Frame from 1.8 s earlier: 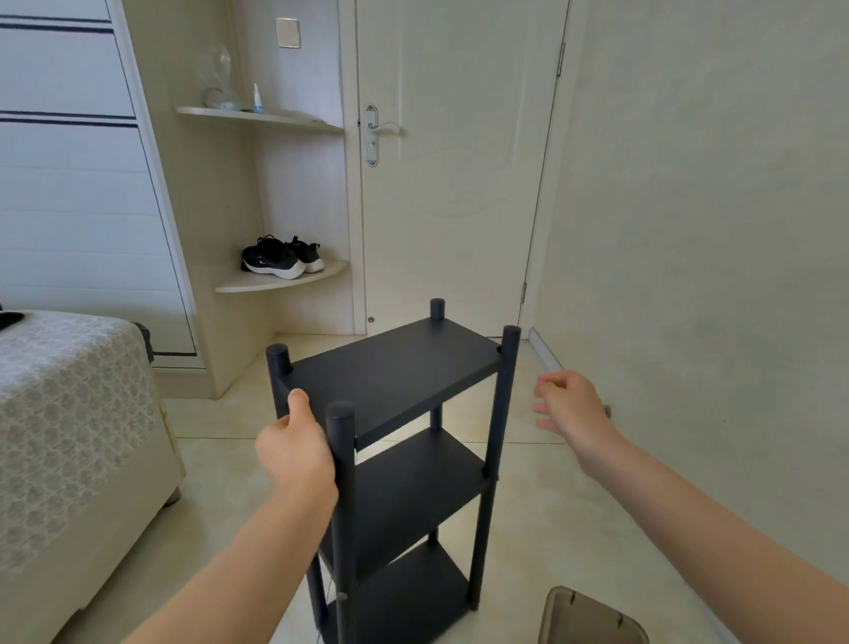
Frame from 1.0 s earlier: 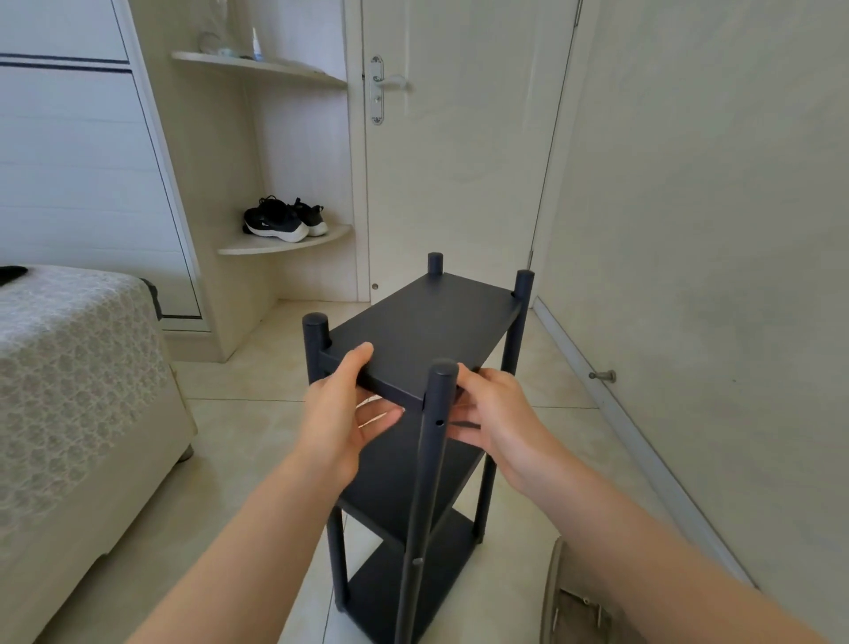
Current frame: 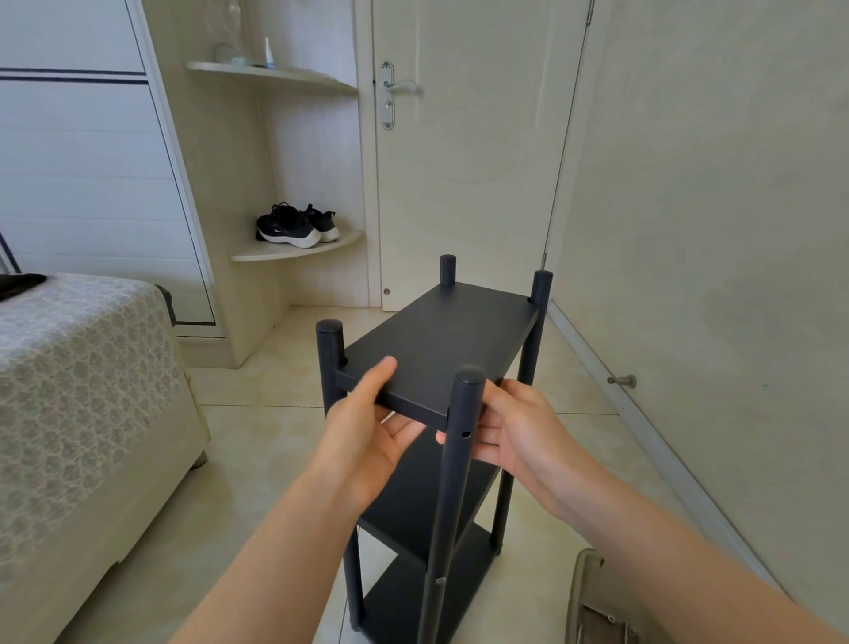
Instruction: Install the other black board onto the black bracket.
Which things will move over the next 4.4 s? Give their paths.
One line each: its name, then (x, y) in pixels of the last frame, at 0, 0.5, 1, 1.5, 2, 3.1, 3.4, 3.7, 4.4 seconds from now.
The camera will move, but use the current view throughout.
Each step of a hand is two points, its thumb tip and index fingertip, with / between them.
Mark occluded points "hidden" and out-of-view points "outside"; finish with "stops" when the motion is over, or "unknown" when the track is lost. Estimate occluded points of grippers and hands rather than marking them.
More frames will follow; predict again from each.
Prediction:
black three-tier shelf rack: (427, 471) (420, 478) (405, 458) (412, 467) (414, 464) (422, 471) (423, 475) (427, 479) (435, 465)
left hand: (403, 364)/(408, 368) (428, 394)/(435, 380) (430, 393)/(430, 373) (450, 403)/(462, 402) (450, 408)/(448, 418) (471, 411)/(471, 399) (473, 409)/(472, 400) (475, 413)/(472, 406) (480, 418)/(484, 412)
right hand: (470, 383)/(461, 382) (470, 382)/(456, 383) (465, 364)/(451, 362) (474, 363)/(459, 362) (525, 430)/(522, 432) outside outside outside outside

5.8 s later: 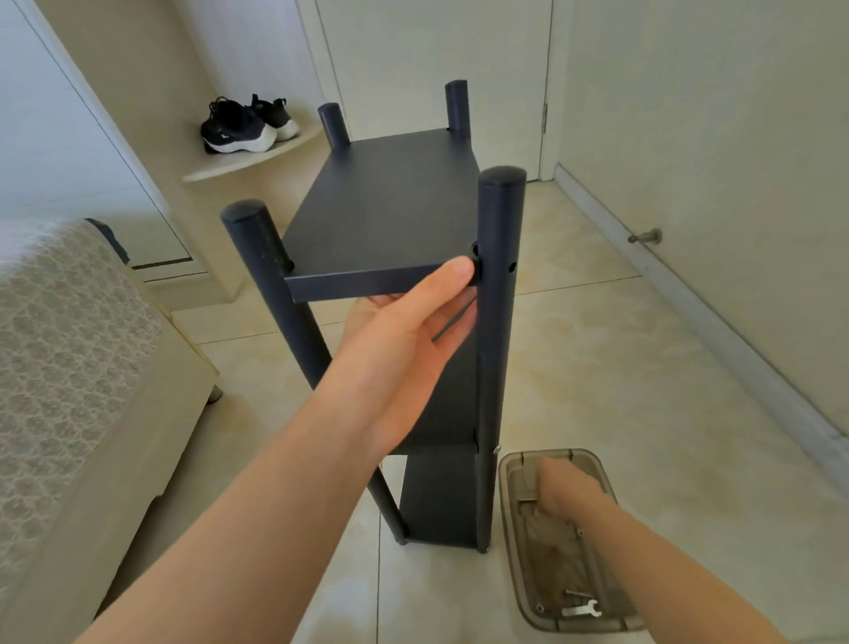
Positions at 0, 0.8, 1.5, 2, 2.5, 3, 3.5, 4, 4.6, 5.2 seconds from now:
silver bolt: hidden (506, 346) (543, 269) (542, 270) (539, 275) (538, 274) (537, 273) (529, 269) (517, 267) (513, 265)
left hand: (474, 276)/(470, 255) (459, 271)/(470, 267) (458, 266)/(471, 265) (458, 266)/(475, 263) (455, 265)/(473, 261) (457, 259)/(473, 258) stops
right hand: (547, 497)/(543, 486) (529, 351)/(516, 346) (570, 289)/(559, 268) (562, 295)/(551, 271) (553, 299)/(542, 273) (555, 301)/(543, 274) (553, 299)/(539, 271) (533, 286)/(517, 261) (512, 277)/(513, 260) (504, 273)/(515, 276)

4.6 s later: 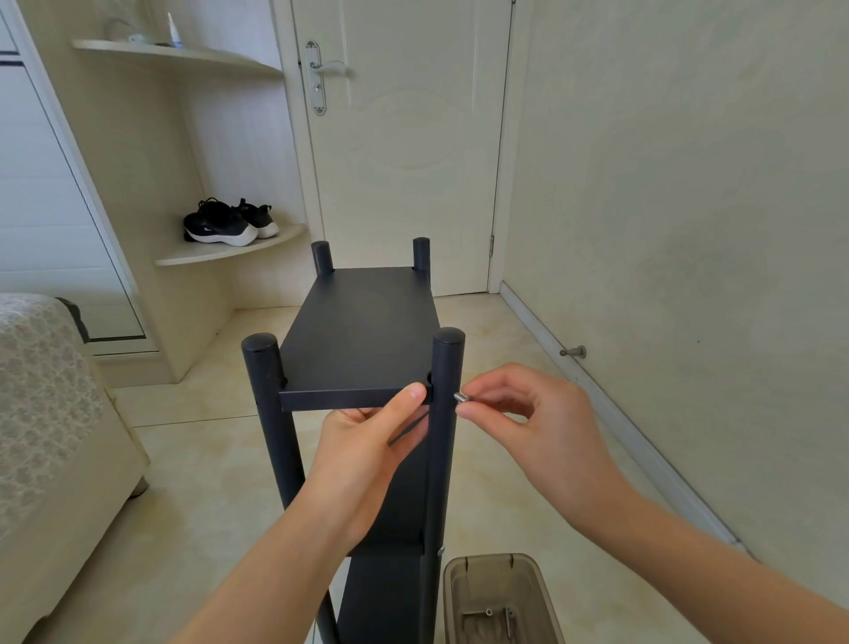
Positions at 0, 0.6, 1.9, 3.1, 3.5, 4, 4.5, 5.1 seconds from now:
black three-tier shelf rack: (375, 474) (377, 475) (371, 479) (395, 479) (406, 474) (411, 473) (388, 476) (362, 495)
left hand: (418, 388)/(430, 384) (418, 388)/(431, 389) (445, 403)/(402, 391) (450, 399)/(422, 395) (448, 400)/(423, 394) (446, 404)/(426, 397) (451, 404)/(419, 392) (443, 405)/(401, 399)
right hand: (458, 405)/(459, 393) (452, 402)/(460, 405) (454, 392)/(445, 396) outside outside outside outside (460, 456)/(452, 463)

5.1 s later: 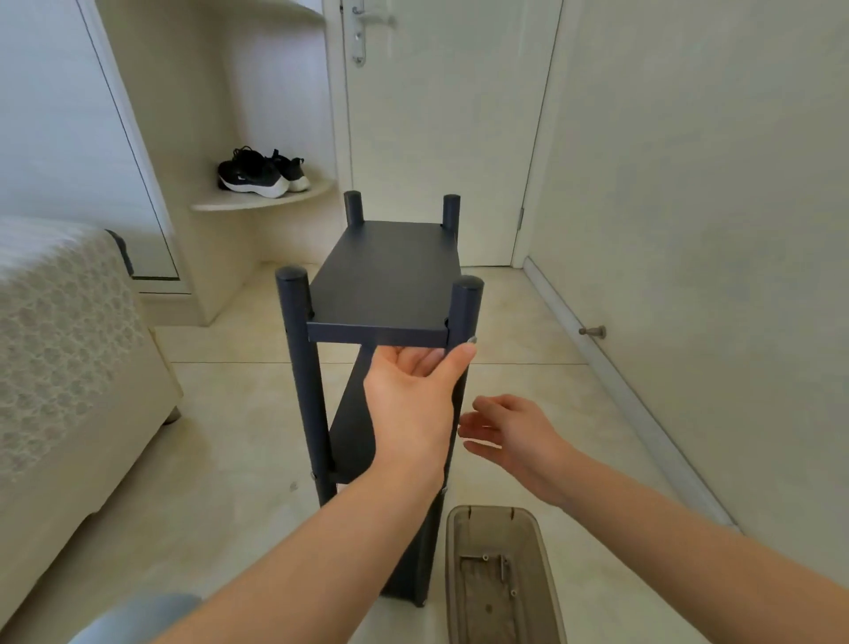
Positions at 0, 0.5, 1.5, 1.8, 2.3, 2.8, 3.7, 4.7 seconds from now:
black three-tier shelf rack: (387, 418) (335, 409) (234, 423) (264, 452) (286, 486) (283, 495) (292, 498) (303, 485)
silver bolt: (472, 341) (394, 306) (100, 377) (118, 473) (149, 569) (147, 592) (153, 616) (173, 599)
left hand: (469, 343)/(429, 337) (389, 307)/(347, 313) (103, 382)/(123, 385) (120, 475)/(140, 465) (155, 566)/(175, 550) (155, 590)/(170, 570) (145, 610)/(104, 614) (178, 598)/(197, 556)
right hand: (477, 400)/(468, 406) (404, 374)/(385, 384) (223, 391)/(220, 396) (237, 445)/(236, 445) (251, 503)/(251, 504) (250, 521)/(250, 523) (247, 536)/(247, 538) (268, 523)/(269, 523)

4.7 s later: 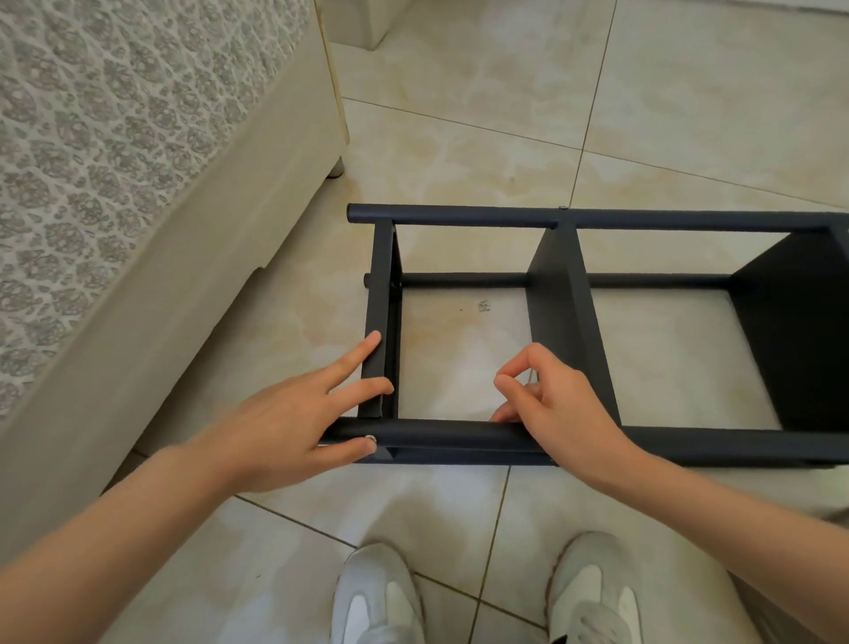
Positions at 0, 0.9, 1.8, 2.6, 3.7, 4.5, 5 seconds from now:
black three-tier shelf rack: (573, 345) (585, 330) stops
silver bolt: (370, 440) (412, 455) stops
left hand: (378, 446)/(397, 389) (421, 460)/(441, 403) (421, 454)/(434, 402) (422, 452)/(428, 369) stops
right hand: (496, 378)/(500, 380) (424, 367)/(423, 375) (426, 389)/(418, 399) (417, 431)/(410, 441) stops

